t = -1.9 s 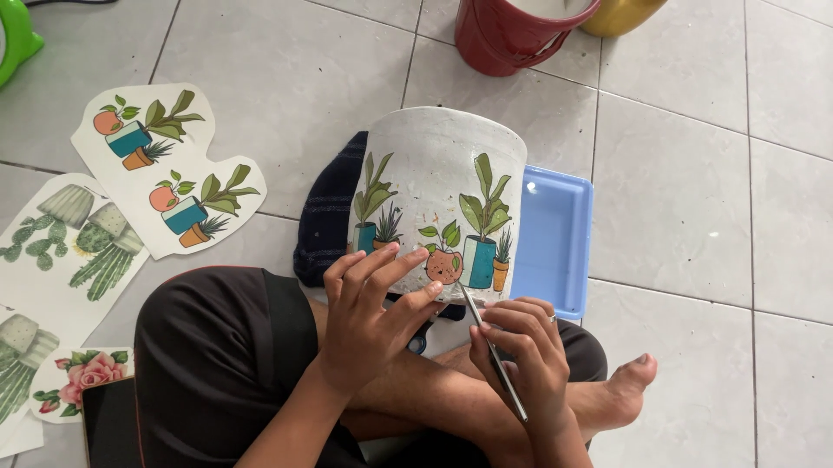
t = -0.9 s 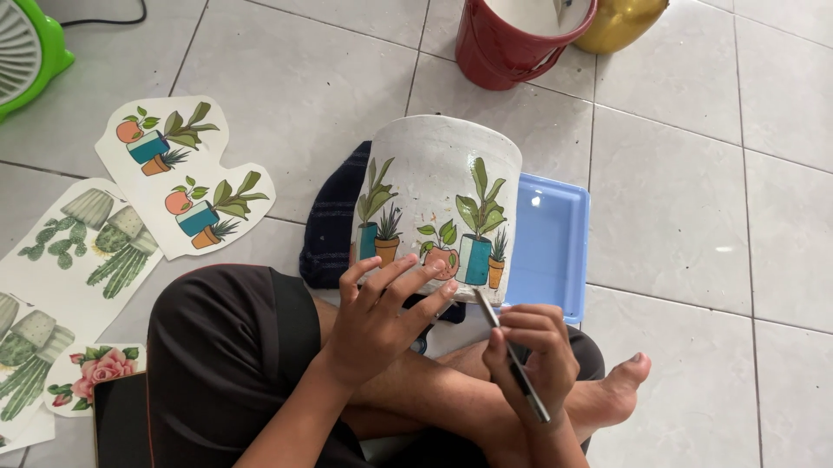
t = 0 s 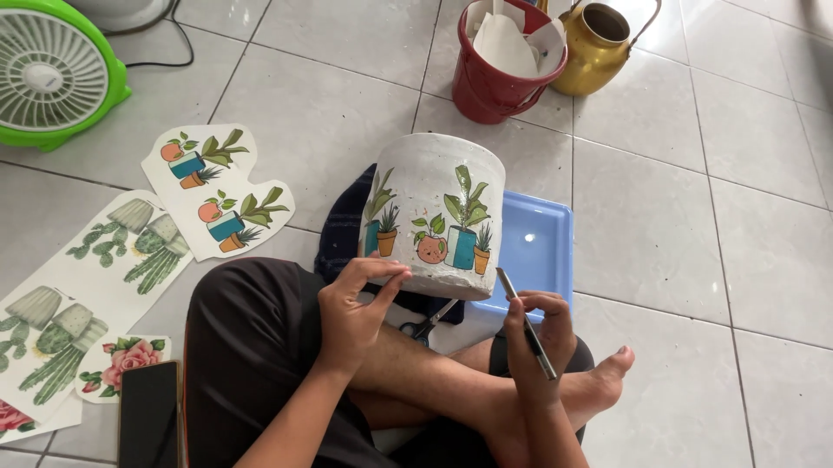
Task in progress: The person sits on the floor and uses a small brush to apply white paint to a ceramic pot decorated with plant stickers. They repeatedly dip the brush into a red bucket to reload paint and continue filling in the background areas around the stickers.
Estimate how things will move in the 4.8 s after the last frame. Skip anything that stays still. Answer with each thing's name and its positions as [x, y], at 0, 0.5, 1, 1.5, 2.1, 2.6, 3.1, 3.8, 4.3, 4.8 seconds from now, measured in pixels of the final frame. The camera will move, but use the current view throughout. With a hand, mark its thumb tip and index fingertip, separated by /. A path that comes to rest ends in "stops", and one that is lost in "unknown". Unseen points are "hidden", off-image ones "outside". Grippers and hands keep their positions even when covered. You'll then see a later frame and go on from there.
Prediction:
white ceramic pot with plant stickers: [433, 216] [443, 218] [443, 218] [443, 218] [443, 218] [442, 216] [453, 218] [442, 206] [437, 207] [435, 204]
silver craft knife: [527, 324] [568, 309] [564, 287] [523, 293] [552, 281] [550, 290] [537, 286] [551, 274] [565, 269] [528, 301]
left hand: [407, 278]/[404, 272] [446, 206]/[444, 201] [535, 24]/[528, 21] [528, 13]/[520, 16] [461, 69]/[462, 59] [413, 299]/[399, 192] [431, 274]/[378, 170] [408, 139]/[392, 90] [426, 144]/[422, 112] [433, 292]/[430, 211]
right hand: [517, 303]/[524, 305] [563, 284]/[565, 287] [562, 265]/[560, 273] [532, 283]/[529, 292] [534, 263]/[531, 257] [541, 273]/[529, 257] [525, 271]/[510, 270] [548, 261]/[538, 256] [566, 258]/[546, 248] [514, 287]/[527, 262]

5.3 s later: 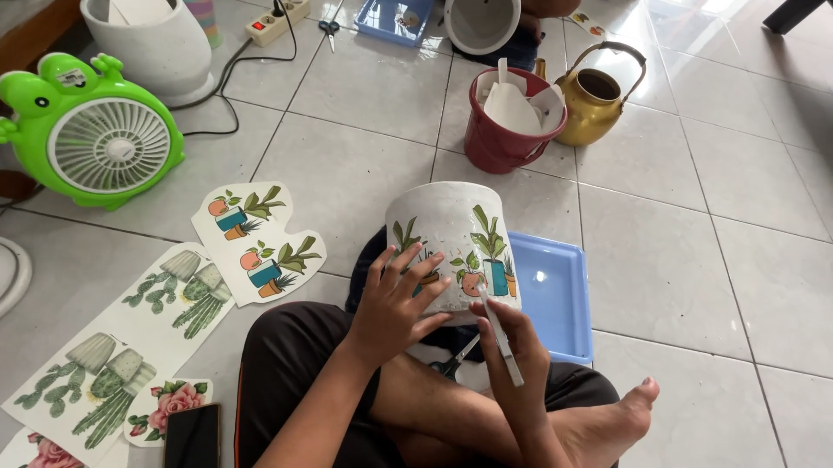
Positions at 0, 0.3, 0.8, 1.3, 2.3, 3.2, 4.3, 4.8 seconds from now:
silver craft knife: [500, 334] [513, 329] [482, 315] [477, 316] [461, 327] [467, 332] [489, 322] [500, 316]
left hand: [453, 313]/[447, 281] [451, 307]/[463, 294] [451, 309]/[451, 276] [449, 307]/[447, 275] stops
right hand: [483, 326]/[488, 307] [513, 311]/[501, 304] [470, 308]/[471, 292] [467, 310]/[468, 293] [454, 315]/[454, 302] [463, 317]/[457, 307] [478, 318]/[469, 303] [485, 314]/[475, 300]

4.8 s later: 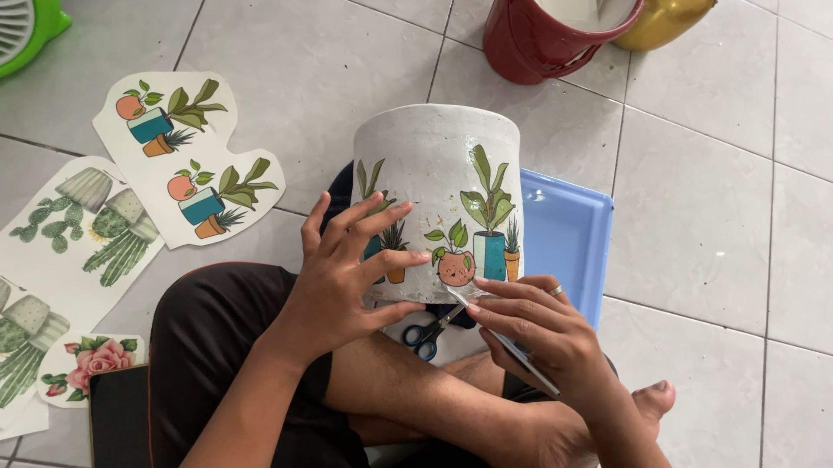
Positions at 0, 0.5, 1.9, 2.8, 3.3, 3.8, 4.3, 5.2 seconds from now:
white ceramic pot with plant stickers: [437, 204] [436, 205] [438, 205] [442, 205] [441, 206] [439, 214] [438, 231] [424, 219]
silver craft knife: [502, 341] [517, 329] [531, 316] [542, 316] [524, 332] [593, 349] [577, 390] [491, 337]
left hand: [424, 308]/[424, 264] [425, 309]/[422, 265] [423, 310]/[423, 266] [428, 310]/[428, 267] [432, 308]/[431, 263] [440, 288]/[463, 294] [450, 305]/[452, 306] [431, 290]/[446, 299]
right hand: [481, 328]/[469, 314] [490, 325]/[477, 308] [507, 322]/[491, 307] [517, 323]/[500, 304] [500, 330]/[482, 316] [588, 336]/[575, 313] [568, 372]/[559, 342] [478, 324]/[487, 299]

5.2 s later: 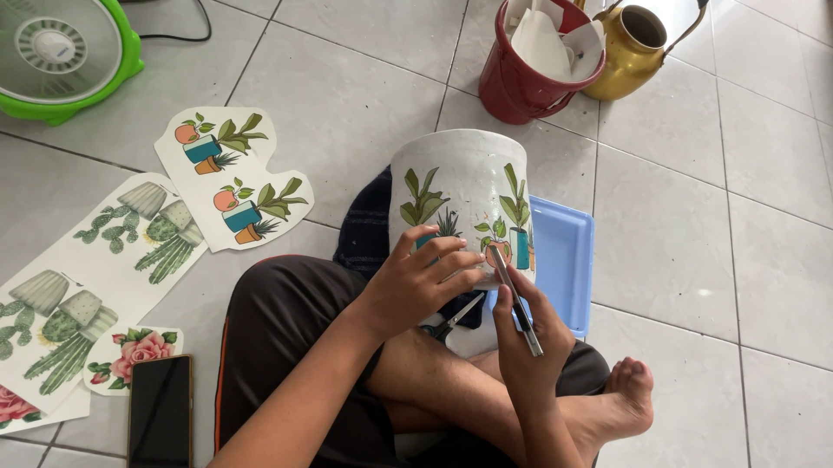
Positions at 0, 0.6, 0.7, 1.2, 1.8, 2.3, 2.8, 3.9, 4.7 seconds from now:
silver craft knife: [515, 300] [515, 297] [510, 298] [491, 299] [488, 307] [561, 272] [561, 225] [546, 227] [551, 229]
left hand: [466, 266]/[480, 270] [482, 272]/[474, 271] [480, 273]/[479, 262] [480, 272]/[474, 264] [480, 274]/[476, 263] [481, 280]/[467, 270] [480, 281]/[468, 270] [487, 287]/[475, 274] [487, 286]/[475, 274]
right hand: [505, 291]/[511, 270] [504, 288]/[510, 267] [503, 287]/[508, 267] [484, 294]/[493, 275] [482, 304]/[487, 285] [535, 263]/[535, 251] [531, 225]/[525, 231] stops

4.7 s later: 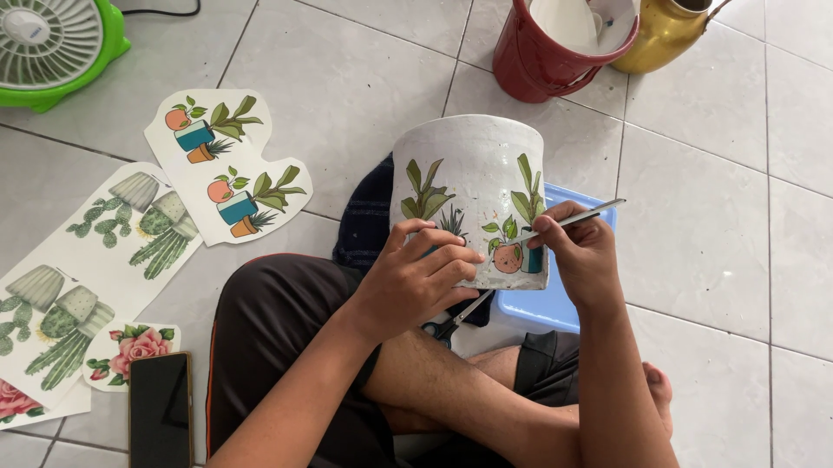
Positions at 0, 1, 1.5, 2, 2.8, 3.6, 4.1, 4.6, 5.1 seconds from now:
white ceramic pot with plant stickers: [469, 203] [468, 200] [468, 201] [467, 202] [480, 201] [487, 197] stops
silver craft knife: [562, 222] [563, 226] [560, 231] [554, 237] [593, 278] [553, 296] [554, 298] [555, 296] [548, 293]
left hand: [487, 289]/[473, 275] [483, 286]/[471, 275] [481, 287]/[470, 275] [479, 290]/[485, 258] [503, 284]/[509, 253] [518, 284]/[521, 231] [519, 285]/[517, 230] [512, 282]/[519, 232] [507, 280]/[513, 233]
right hand: [541, 220]/[536, 226] [539, 226]/[534, 232] [533, 231]/[531, 240] [525, 235]/[527, 245] [578, 265]/[574, 247] [545, 275]/[551, 263] [542, 276]/[549, 267] [545, 275]/[549, 265] [539, 271]/[544, 258]

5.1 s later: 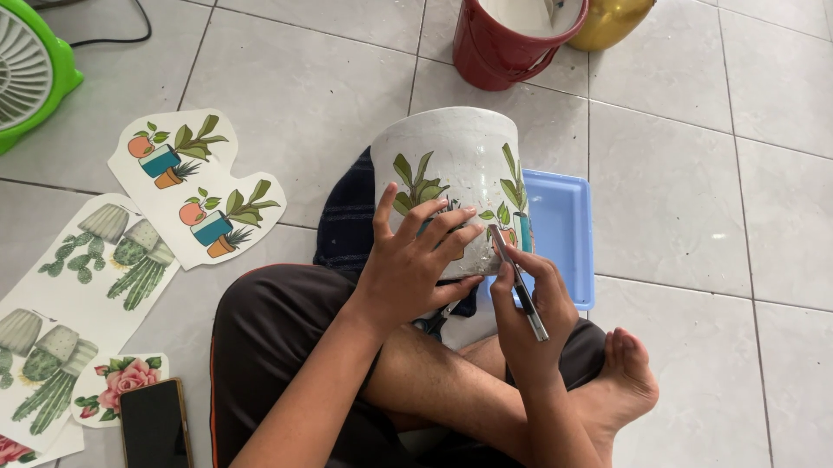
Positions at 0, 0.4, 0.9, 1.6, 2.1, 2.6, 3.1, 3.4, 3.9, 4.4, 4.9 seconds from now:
white ceramic pot with plant stickers: [449, 194] [449, 193] [448, 193] [446, 192] [444, 192] [441, 193] [439, 194] [437, 194] [436, 195] [430, 191] [432, 188]
silver craft knife: [519, 283] [520, 282] [490, 286] [487, 290] [488, 298] [484, 303] [484, 306] [485, 306] [493, 310] [541, 245] [540, 199]
left hand: [481, 275]/[480, 228] [481, 275]/[481, 226] [474, 279]/[479, 227] [472, 277]/[476, 228] [471, 276]/[470, 229] [461, 278]/[458, 230] [454, 278]/[454, 229] [450, 277]/[451, 230] [459, 277]/[447, 231] [451, 270]/[454, 244] [455, 270]/[449, 242]
right hand: [509, 263]/[511, 249] [509, 263]/[512, 251] [482, 269]/[493, 257] [479, 276]/[488, 261] [478, 283]/[478, 265] [475, 289]/[467, 270] [474, 291]/[464, 274] [474, 293]/[462, 277] [480, 298]/[472, 283] [525, 227]/[505, 229] [518, 202]/[512, 193]

